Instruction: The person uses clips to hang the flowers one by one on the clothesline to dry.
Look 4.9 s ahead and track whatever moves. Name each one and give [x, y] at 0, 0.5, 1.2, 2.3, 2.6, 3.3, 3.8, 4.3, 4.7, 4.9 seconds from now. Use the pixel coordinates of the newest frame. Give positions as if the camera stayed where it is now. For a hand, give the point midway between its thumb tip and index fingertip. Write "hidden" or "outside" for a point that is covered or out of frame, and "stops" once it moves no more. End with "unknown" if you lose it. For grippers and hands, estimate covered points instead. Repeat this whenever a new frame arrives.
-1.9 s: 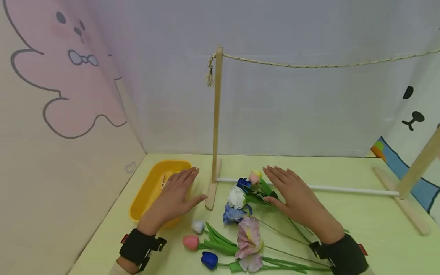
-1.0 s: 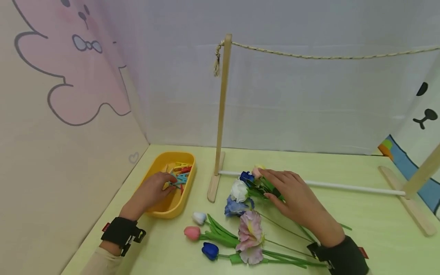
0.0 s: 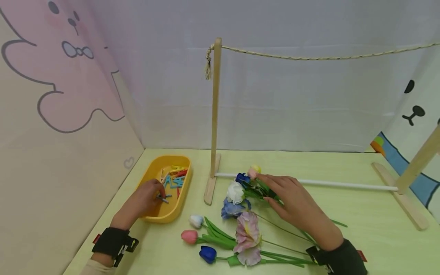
pale blue clothespin: [164, 199] [164, 196] [180, 182] [240, 203] [244, 202] [266, 190] [279, 182] [280, 186] stops
left hand: [162, 200] [162, 197] [180, 185] [238, 206] [244, 209] [260, 244] [262, 255] [259, 261] [266, 265] [267, 261]
right hand: [261, 189] [262, 188] [258, 187] [245, 201] [250, 202] [271, 190] [285, 183] [284, 186] stops

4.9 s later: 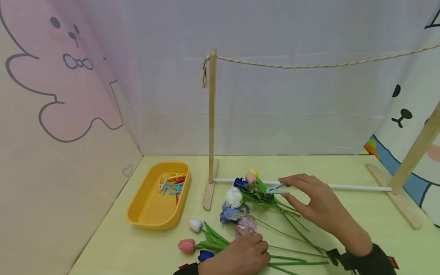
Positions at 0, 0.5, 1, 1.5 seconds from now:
pale blue clothespin: [278, 189] [284, 182] [290, 168] [288, 142]
dark blue tulip: [237, 260] [236, 236] [234, 207] [225, 162]
right hand: [281, 190] [289, 183] [295, 168] [296, 144]

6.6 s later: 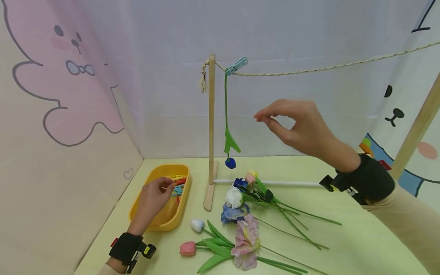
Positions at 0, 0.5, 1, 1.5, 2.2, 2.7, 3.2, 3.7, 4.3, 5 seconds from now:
bright blue clothespin: [177, 191] [177, 191] [176, 194] [176, 196] [178, 189] [178, 188] [174, 184] [209, 185] [234, 189] [242, 185]

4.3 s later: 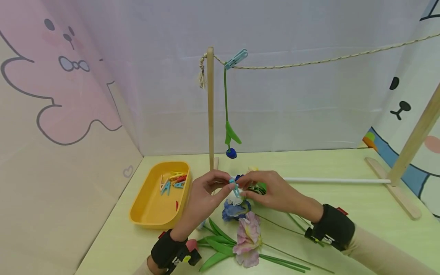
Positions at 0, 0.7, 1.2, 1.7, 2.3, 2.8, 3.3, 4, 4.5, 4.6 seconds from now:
bright blue clothespin: [234, 187] [243, 184] [253, 178] [264, 173] [267, 174] [272, 167] [276, 153] [281, 111] [277, 66] [276, 64]
large pink iris flower: [248, 239] [248, 239] [248, 239] [248, 239] [249, 242] [245, 233] [252, 211] [252, 167] [252, 153] [251, 151]
left hand: [230, 184] [234, 186] [244, 207] [265, 249] [263, 248] [257, 229] [249, 194] [247, 151] [246, 138] [245, 135]
right hand: [238, 191] [247, 184] [257, 178] [268, 174] [270, 175] [277, 168] [281, 154] [289, 110] [287, 65] [284, 62]

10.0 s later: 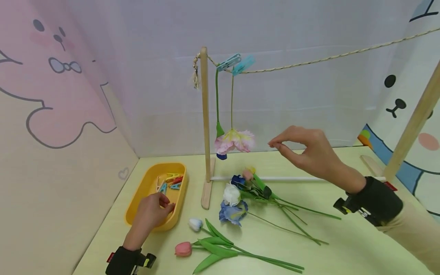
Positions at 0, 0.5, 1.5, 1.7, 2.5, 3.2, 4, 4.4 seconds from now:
red clothespin: [173, 207] [171, 207] [170, 193] [175, 188] [231, 199] [245, 202] [257, 184] [256, 184]
left hand: [171, 206] [170, 212] [166, 198] [171, 194] [227, 204] [241, 206] [255, 250] [253, 258]
right hand: [274, 146] [269, 156] [268, 168] [266, 171] [250, 196] [250, 202] [261, 186] [261, 185]

